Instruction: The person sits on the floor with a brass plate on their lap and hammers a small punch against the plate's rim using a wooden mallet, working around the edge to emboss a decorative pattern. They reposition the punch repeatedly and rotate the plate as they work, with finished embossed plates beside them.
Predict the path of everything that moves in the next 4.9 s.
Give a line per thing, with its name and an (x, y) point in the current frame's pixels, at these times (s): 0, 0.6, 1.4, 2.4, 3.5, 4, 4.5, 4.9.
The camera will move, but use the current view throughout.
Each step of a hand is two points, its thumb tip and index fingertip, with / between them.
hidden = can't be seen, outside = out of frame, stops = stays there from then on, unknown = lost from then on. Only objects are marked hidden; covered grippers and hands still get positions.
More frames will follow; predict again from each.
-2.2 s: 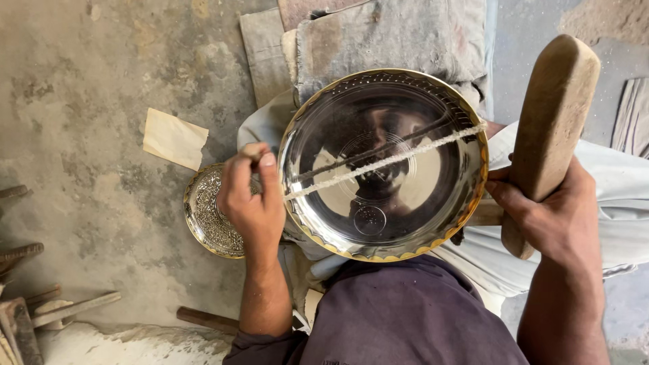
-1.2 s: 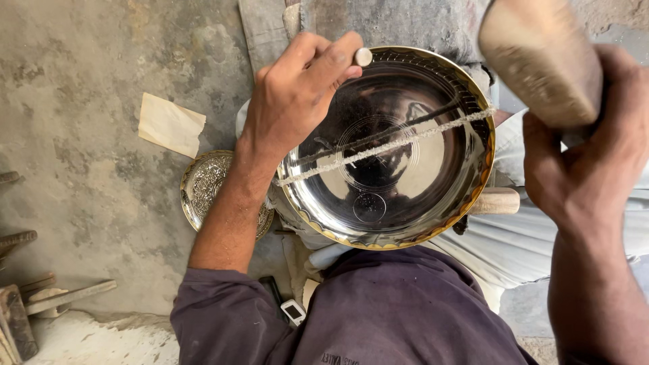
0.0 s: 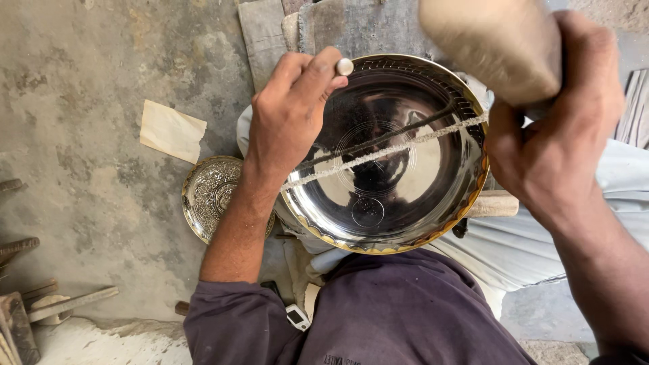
large shiny metal plate with brass rim: (383, 154) (383, 154) (406, 152) (403, 154) (404, 137) (408, 152) stops
wooden mallet: (517, 66) (499, 132) (496, 217) (487, 207) (500, 197) (491, 218) (485, 219) (486, 214)
small metal punch: (343, 69) (295, 102) (297, 172) (280, 135) (272, 129) (278, 105) (331, 84) (380, 64)
white cord: (384, 152) (384, 152) (406, 162) (397, 116) (390, 89) (395, 104) stops
left hand: (345, 81)/(342, 55) (315, 94)/(303, 85) (308, 185)/(298, 161) (297, 147)/(287, 130) (281, 133)/(281, 124) (290, 111)/(276, 89) unknown
right hand: (540, 107)/(533, 51) (499, 151)/(516, 114) (453, 236)/(488, 199) (453, 242)/(479, 206) (465, 213)/(503, 195) (459, 227)/(495, 211) (458, 231)/(491, 207) (466, 230)/(498, 209)

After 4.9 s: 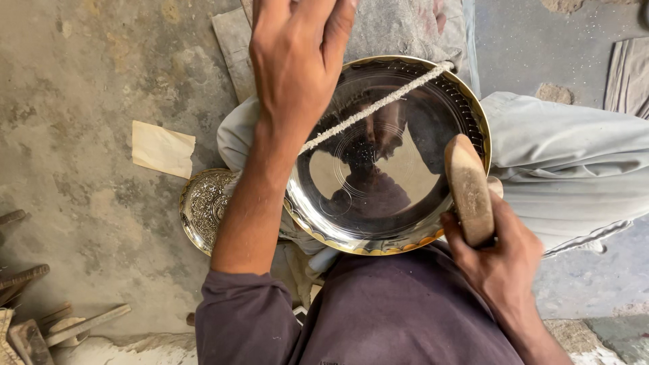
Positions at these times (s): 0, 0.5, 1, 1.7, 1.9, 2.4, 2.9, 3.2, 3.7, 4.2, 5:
wooden mallet: (472, 203) (615, 138) (582, 104) (568, 87) (544, 87) (558, 76) (548, 65) (559, 51) (576, 32) (533, 68) (566, 3)
small metal punch: (342, 71) (408, 37) (419, 65) hidden hidden hidden (388, 49) (389, 55) (390, 58) (377, 56) (359, 52)
left hand: (350, 5)/outside (411, 61)/(416, 13) (396, 64)/(421, 49) (390, 63)/(412, 48) (392, 60)/(403, 39) (376, 64)/(398, 39) (376, 60)/(388, 37) (369, 61)/(386, 36) (365, 63)/(381, 45) (351, 64)/(360, 39) (345, 63)/(356, 40)
right hand: (453, 221)/(483, 197) (550, 176)/(615, 144) (580, 132)/(600, 85) (579, 122)/(603, 75) (571, 117)/(588, 61) (570, 95)/(592, 45) (543, 107)/(566, 45) (563, 87)/(554, 38) (543, 75)/(577, 21) (540, 66)/(538, 22) (512, 80)/(533, 27)

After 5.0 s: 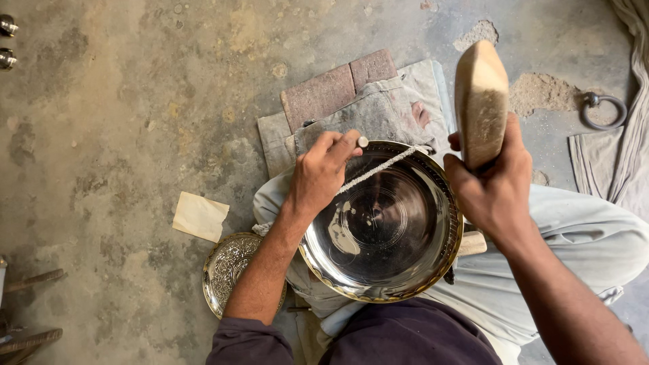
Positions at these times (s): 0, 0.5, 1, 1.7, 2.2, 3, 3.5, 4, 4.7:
wooden mallet: (482, 117) (464, 152) (457, 154) (461, 146) (453, 143) (448, 140) (436, 122) (446, 144) (441, 280)
small metal punch: (361, 144) hidden hidden hidden (339, 152) (341, 155) (342, 157) (311, 188) (275, 222)
left hand: (352, 151)/(359, 137) (346, 153)/(351, 138) (343, 156)/(348, 140) (337, 159)/(348, 141) (339, 162)/(335, 143) (336, 162)/(330, 146) (330, 163)/(336, 150) (333, 170)/(327, 156) (291, 228)/(285, 212)
right hand: (461, 160)/(466, 129) (466, 162)/(455, 123) (458, 167)/(452, 123) (464, 153)/(456, 120) (463, 146)/(447, 117) (457, 143)/(440, 118) (444, 137)/(446, 112) (437, 134)/(431, 123) (429, 293)/(443, 258)

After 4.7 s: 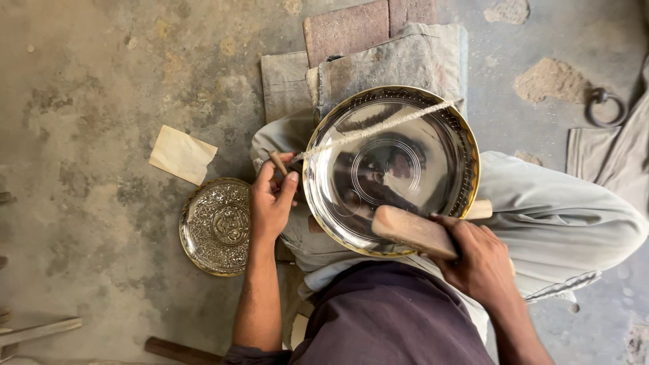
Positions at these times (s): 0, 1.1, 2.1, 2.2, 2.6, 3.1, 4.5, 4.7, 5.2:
large shiny metal plate with brass rim: (390, 171) (391, 170) (380, 179) stops
wooden mallet: (441, 243) (387, 237) (581, 180) (558, 163) (547, 138) (523, 146) (520, 125) (568, 109) (514, 133)
small metal punch: (279, 165) (289, 184) (445, 105) (448, 110) (441, 111) hidden (411, 97) (410, 101) (406, 101)
white cord: (375, 129) (386, 150) (383, 158) stops
left hand: (295, 174)/(290, 157) (303, 189)/(298, 182) (426, 113)/(446, 89) (423, 107)/(450, 96) (423, 109)/(444, 97) (423, 112)/(428, 97) (402, 107)/(414, 86) (402, 105)/(415, 88) (399, 105)/(404, 87)
right hand: (427, 254)/(447, 222) (375, 261)/(399, 232) (538, 206)/(586, 188) (540, 201)/(584, 179) (532, 152)/(552, 127) (531, 159)/(549, 129) (516, 139)/(540, 100) (510, 140)/(542, 102) (520, 142)/(527, 106)

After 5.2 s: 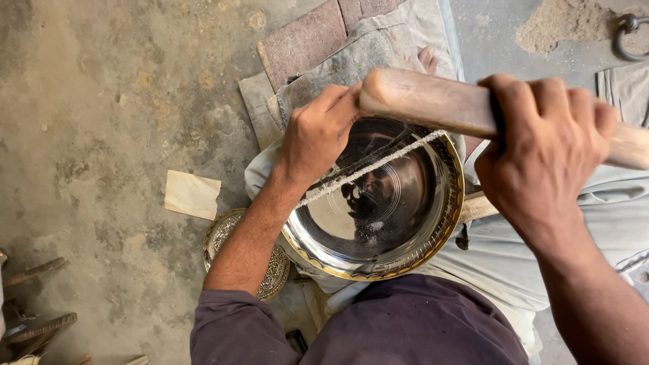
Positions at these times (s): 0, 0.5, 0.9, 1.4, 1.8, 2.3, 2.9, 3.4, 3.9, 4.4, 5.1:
wooden mallet: (505, 115) (502, 114) (525, 80) (495, 111) (479, 105) (482, 111) (477, 115) (468, 109) (508, 81) (443, 94) (456, 101)
small metal punch: (374, 104) (370, 104) (366, 105) hidden hidden hidden hidden hidden (343, 118) (327, 116) (336, 119)
left hand: (370, 109)/(369, 90) (358, 112)/(362, 94) (353, 111)/(359, 93) (352, 111)/(351, 89) (349, 112)/(346, 91) (344, 115)/(351, 98) (341, 115)/(336, 89) (332, 119)/(333, 100) (331, 120)/(337, 105) (326, 122)/(321, 106) (323, 122)/(329, 107)
right hand: (516, 122)/(512, 82) (507, 134)/(496, 93) (498, 109)/(507, 70) (505, 108)/(492, 82) (494, 116)/(488, 73) (497, 119)/(485, 77) (482, 130)/(469, 86) (483, 122)/(463, 87) (462, 114)/(472, 68) (467, 110)/(451, 71) (482, 103)/(468, 76)

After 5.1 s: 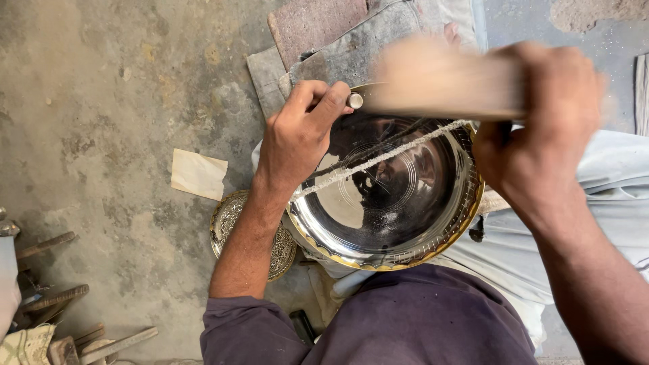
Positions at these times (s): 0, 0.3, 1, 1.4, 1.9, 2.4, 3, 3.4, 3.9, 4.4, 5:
large shiny metal plate with brass rim: (384, 177) (384, 177) (384, 177) (382, 166) (391, 164) (385, 174) stops
wooden mallet: (492, 86) (487, 98) (511, 199) (502, 190) (485, 228) (443, 264) (602, 190) (578, 121) (538, 106) (548, 90) (518, 90)
small metal punch: (354, 101) (318, 130) (231, 200) (270, 202) (290, 207) (268, 198) (375, 62) (406, 89) (398, 89) (391, 90) (379, 84)
white cord: (380, 158) (380, 158) (380, 158) (371, 151) (395, 171) (386, 175) (386, 181) stops
left hand: (339, 105)/(348, 88) (337, 108)/(335, 90) (263, 185)/(249, 183) (289, 209)/(271, 184) (307, 213)/(304, 207) (288, 199)/(277, 193) (387, 79)/(377, 45) (396, 93)/(407, 72) (391, 89)/(403, 66) (383, 91)/(392, 73) (371, 92)/(374, 71)
right hand: (521, 89)/(511, 58) (492, 95)/(481, 62) (492, 226)/(511, 187) (465, 209)/(491, 175) (445, 239)/(513, 188) (433, 275)/(440, 249) (543, 221)/(588, 183) (555, 156)/(619, 109) (552, 121)/(565, 74) (528, 127)/(579, 74) (523, 108)/(539, 63)

